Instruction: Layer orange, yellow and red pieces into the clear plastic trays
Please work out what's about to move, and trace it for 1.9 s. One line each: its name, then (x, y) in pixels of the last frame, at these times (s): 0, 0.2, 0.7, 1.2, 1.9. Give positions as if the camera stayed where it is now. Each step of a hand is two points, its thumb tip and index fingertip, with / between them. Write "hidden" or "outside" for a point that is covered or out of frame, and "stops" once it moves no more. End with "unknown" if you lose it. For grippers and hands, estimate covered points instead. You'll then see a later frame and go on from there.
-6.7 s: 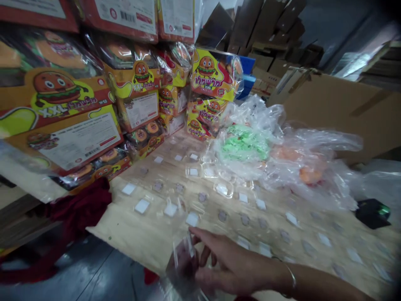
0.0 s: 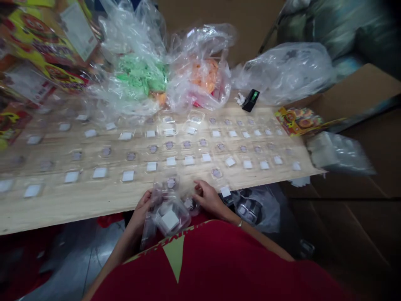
stack of clear plastic trays: (165, 216) (154, 215) (159, 213) (163, 209) (168, 203)
clear plastic clamshell tray: (187, 203) (184, 202) (187, 190) (191, 187) (191, 187)
clear plastic clamshell tray: hidden hidden hidden (249, 180) (237, 177)
left hand: (162, 197)/(159, 191) (156, 197)/(152, 192) (155, 197)/(149, 192) unknown
right hand: (194, 195)/(193, 183) (196, 182)/(190, 176) (198, 168)/(194, 163) (248, 171)/(244, 170) (235, 160)/(231, 157)

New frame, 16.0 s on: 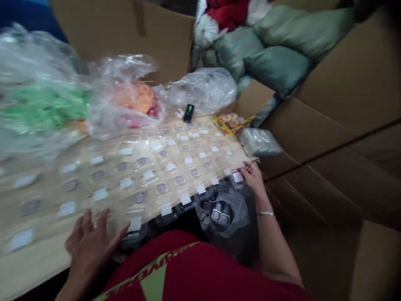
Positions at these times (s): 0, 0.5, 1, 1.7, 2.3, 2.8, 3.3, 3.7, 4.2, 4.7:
clear plastic clamshell tray: (237, 173) (252, 164) (241, 160) (240, 163) stops
right hand: (239, 170)/(240, 165) (247, 164)/(247, 159) (242, 159)/(243, 154) (188, 208)/(186, 201) (154, 224)/(144, 220) (127, 244)/(117, 240) (202, 235)/(201, 223) (255, 255)/(249, 241) (212, 227)/(208, 218) (185, 225)/(181, 221)

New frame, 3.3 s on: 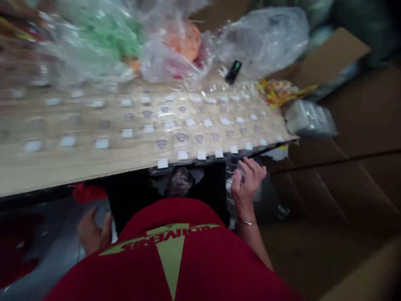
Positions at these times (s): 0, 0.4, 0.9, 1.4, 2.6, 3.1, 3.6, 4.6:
plastic bag of orange and red pieces: (175, 43) (175, 43) (175, 43) (175, 43) (175, 43) (175, 43) (175, 43) (170, 33)
left hand: (112, 200)/(100, 193) (139, 159)/(130, 162) stops
right hand: (239, 173)/(239, 165) (281, 204)/(275, 196) (245, 174)/(240, 169) (219, 167)/(213, 165) (270, 185)/(259, 184) (248, 170)/(240, 168) (225, 117)/(219, 120) (193, 57)/(193, 62)

